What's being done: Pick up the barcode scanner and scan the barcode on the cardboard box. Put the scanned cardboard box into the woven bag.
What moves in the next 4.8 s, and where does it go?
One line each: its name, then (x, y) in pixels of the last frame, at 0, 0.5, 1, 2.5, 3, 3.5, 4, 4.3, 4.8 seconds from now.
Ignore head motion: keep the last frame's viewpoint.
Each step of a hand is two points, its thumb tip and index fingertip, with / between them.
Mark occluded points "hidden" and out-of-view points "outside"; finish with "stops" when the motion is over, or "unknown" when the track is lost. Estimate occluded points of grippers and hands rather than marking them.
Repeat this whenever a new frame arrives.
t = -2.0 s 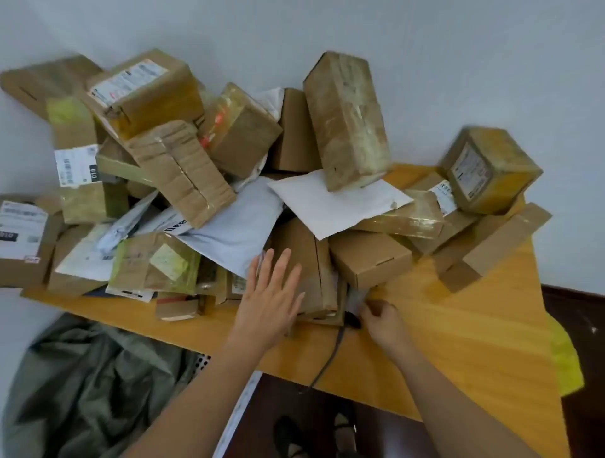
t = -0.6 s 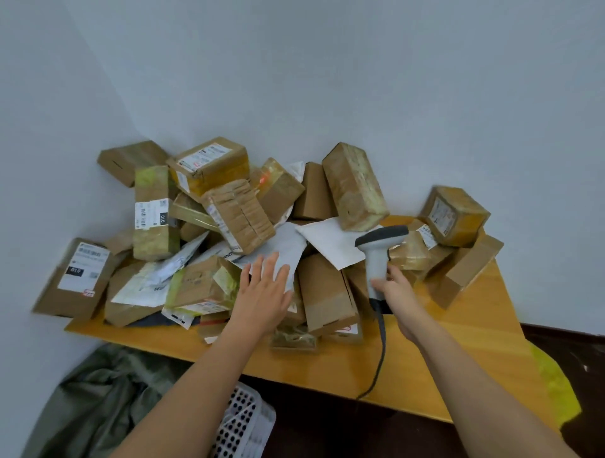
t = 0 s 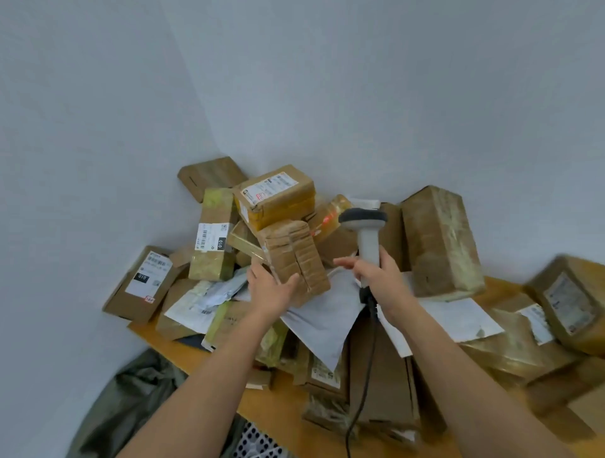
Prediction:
gray barcode scanner: (367, 244) (328, 240) (341, 245) (220, 197) (215, 192) (133, 254) (109, 325) (160, 307) (243, 274)
brown taped cardboard box with white label: (293, 261) (293, 260) (299, 243) (172, 234) (179, 233) (96, 279) (104, 414) (148, 438) (148, 438)
cardboard box wrapped in yellow tape: (241, 330) (241, 330) (241, 330) (241, 330) (241, 330) (241, 330) (241, 330) (241, 330) (263, 329)
left hand: (299, 273)/(255, 257) (283, 292)/(285, 266) (277, 270)/(291, 246) (182, 250)/(177, 255) (188, 250)/(177, 258) (101, 291)/(107, 298) (106, 418)/(96, 443) (130, 390)/(94, 397) (233, 347)/(244, 294)
right hand: (347, 264)/(346, 252) (302, 270)/(325, 236) (307, 255)/(347, 229) (185, 153)/(212, 197) (168, 133)/(206, 190) (86, 213)/(127, 251) (81, 299)/(105, 320) (136, 278)/(158, 304) (223, 248)/(237, 269)

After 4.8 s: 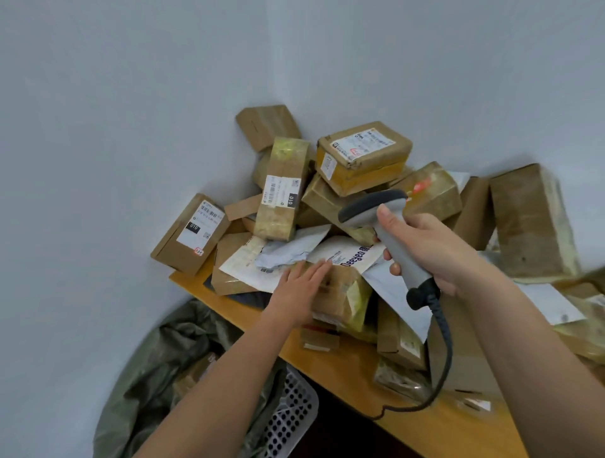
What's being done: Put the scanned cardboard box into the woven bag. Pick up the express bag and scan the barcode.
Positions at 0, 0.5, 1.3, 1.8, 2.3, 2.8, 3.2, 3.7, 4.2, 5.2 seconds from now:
gray barcode scanner: (389, 236) (422, 215) (379, 212) (370, 191) (385, 147) (416, 139) (415, 144) (428, 148) (343, 183) (296, 302)
cardboard box wrapped in yellow tape: (336, 295) (328, 283) (290, 203) (284, 213) (227, 227) (212, 242) (207, 248) (206, 254) (188, 274) (172, 445)
left hand: (312, 310)/(329, 257) (323, 308)/(319, 243) (286, 195)/(276, 202) (300, 236)/(250, 209) (252, 240)/(196, 230) (235, 256)/(183, 249) (230, 262)/(180, 256) (230, 266)/(179, 261) (210, 285)/(162, 282) (192, 383)/(175, 394)
right hand: (375, 204)/(371, 230) (414, 180)/(402, 215) (342, 209)/(347, 213) (352, 166)/(350, 191) (368, 93)/(351, 149) (398, 78)/(376, 157) (396, 73)/(367, 162) (404, 68)/(387, 162) (297, 116)/(305, 194) (274, 272)/(282, 302)

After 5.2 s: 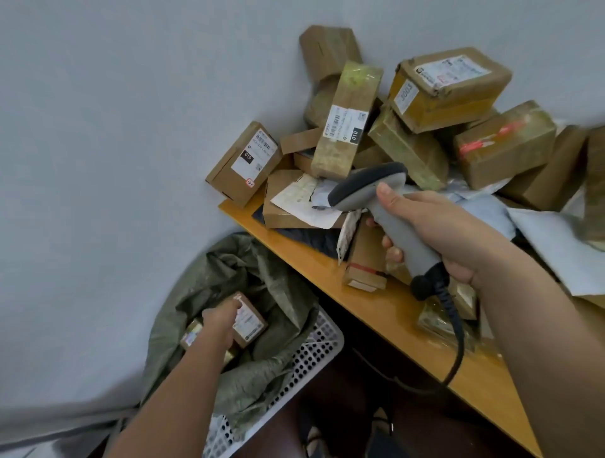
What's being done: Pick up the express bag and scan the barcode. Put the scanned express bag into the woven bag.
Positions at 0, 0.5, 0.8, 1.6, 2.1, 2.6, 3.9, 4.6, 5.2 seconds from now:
gray barcode scanner: (388, 217) (598, 204) outside (510, 212) (458, 198) (490, 180) (417, 154) (477, 120) (407, 185)
flat cardboard box with two labels: (462, 298) (462, 298) (473, 293) (377, 267) (341, 198) (382, 148) (302, 191) (304, 202) (270, 236)
left hand: (244, 300)/(226, 308) (393, 220)/(388, 220) (472, 287)/(443, 280) (352, 232)/(328, 241) (315, 229)/(302, 217) (318, 190)/(328, 179) (300, 207)/(285, 199) (296, 219)/(290, 212) (270, 256)/(257, 246)
right hand: (371, 182)/(367, 218) outside/(560, 202) outside (504, 170)/(481, 205) (441, 165)/(434, 184) (473, 127)/(456, 158) (408, 121)/(390, 150) (475, 51)/(434, 126) (402, 139)/(380, 186)

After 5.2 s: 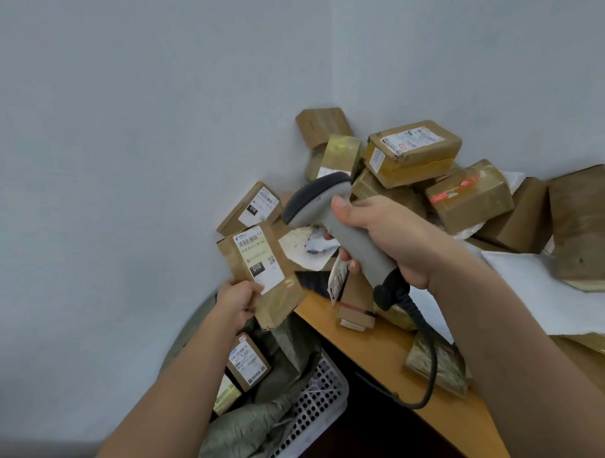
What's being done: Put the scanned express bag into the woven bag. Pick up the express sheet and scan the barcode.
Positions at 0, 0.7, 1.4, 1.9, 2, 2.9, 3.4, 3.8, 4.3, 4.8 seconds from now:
gray barcode scanner: (340, 229) (330, 301) (436, 269) (572, 292) (590, 292) (535, 234) (586, 183) (583, 231) (524, 238) (553, 239)
flat cardboard box with two labels: (262, 274) (256, 359) (268, 360) stops
light gray plastic express bag: (430, 312) (430, 312) (430, 312) (446, 278) (459, 276) (491, 255) (528, 191) (466, 221) (451, 275) (471, 240)
left hand: (262, 292)/(253, 284) (252, 351)/(246, 354) (312, 282)/(314, 280) (395, 281)/(395, 287) (408, 275)/(409, 277) (437, 207)/(429, 215) (428, 247)/(441, 278) (399, 238)/(395, 225) (434, 220)/(425, 202) (393, 255)/(379, 255)
right hand: (328, 197)/(325, 230) (323, 282)/(321, 302) (432, 241)/(418, 259) (568, 262)/(542, 289) (583, 264)/(559, 282) (506, 235)/(513, 233) (554, 186)/(545, 182) (542, 223)/(547, 225) (485, 237)/(501, 227) (518, 221)/(523, 224)

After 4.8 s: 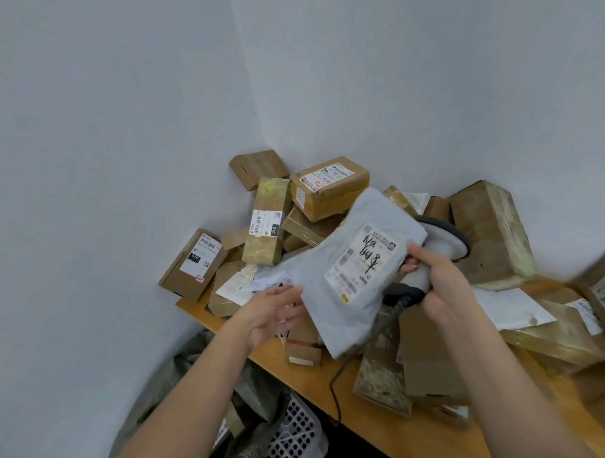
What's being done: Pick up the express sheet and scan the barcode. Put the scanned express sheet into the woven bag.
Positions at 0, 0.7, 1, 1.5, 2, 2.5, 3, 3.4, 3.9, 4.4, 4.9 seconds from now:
gray barcode scanner: (430, 257) (381, 286) (385, 290) (348, 261) (366, 253) (356, 246) (254, 308) (229, 340) (287, 302) (372, 294) (347, 273)
light gray plastic express bag: (357, 269) (313, 244) (276, 250) (285, 270) (281, 275) (276, 278) (180, 377) (163, 431) (191, 427) stops
slim white express envelope with 060 label: (282, 312) (282, 312) (282, 312) (282, 312) (282, 312) (282, 312) (282, 312) (282, 312) (282, 312) (282, 307) (255, 305)
left hand: (306, 291)/(302, 290) (319, 271)/(313, 252) (288, 275)/(278, 261) (277, 286)/(273, 276) (276, 291)/(271, 283) (269, 295)/(266, 287) (166, 391)/(166, 390) (158, 440)/(162, 438) (213, 373)/(212, 374) (274, 315)/(274, 327) (227, 285)/(233, 289)
right hand: (402, 244)/(406, 246) (353, 272)/(356, 273) (360, 279)/(367, 284) (331, 240)/(330, 257) (350, 223)/(347, 253) (338, 215)/(337, 246) (233, 291)/(242, 311) (215, 326)/(220, 341) (275, 286)/(280, 301) (357, 274)/(357, 288) (328, 257)/(331, 272)

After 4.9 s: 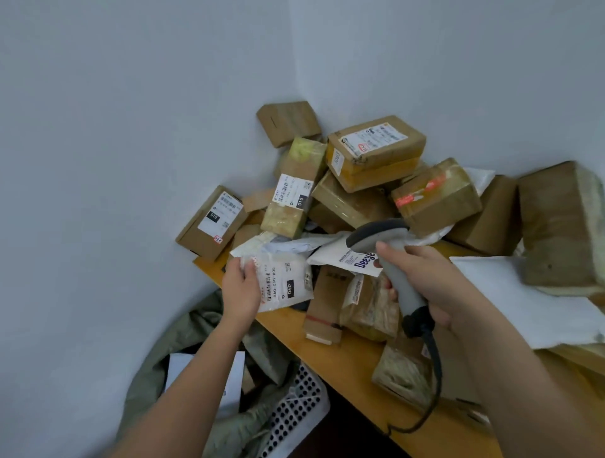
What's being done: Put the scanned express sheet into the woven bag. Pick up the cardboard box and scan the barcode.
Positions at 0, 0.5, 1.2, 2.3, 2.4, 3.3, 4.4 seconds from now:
gray barcode scanner: (394, 264) (338, 280) (377, 247) (365, 218) (354, 225) (365, 274) (558, 258)
slim white express envelope with 060 label: (277, 280) (292, 304) (306, 250) (250, 256) (238, 271) (237, 391) (237, 391)
white express envelope with blue lettering: (348, 257) (348, 257) (348, 257) (348, 257) (348, 257) (348, 257) (395, 213)
left hand: (248, 256)/(254, 262) (265, 247)/(275, 253) (300, 274)/(301, 256) (251, 273)/(250, 264) (234, 280)/(232, 273) (235, 332)/(222, 331) (376, 200)/(377, 219)
right hand: (373, 242)/(373, 260) (311, 299)/(327, 278) (352, 234)/(366, 236) (340, 186)/(338, 215) (328, 198)/(330, 223) (349, 251)/(350, 267) (541, 229)/(529, 243)

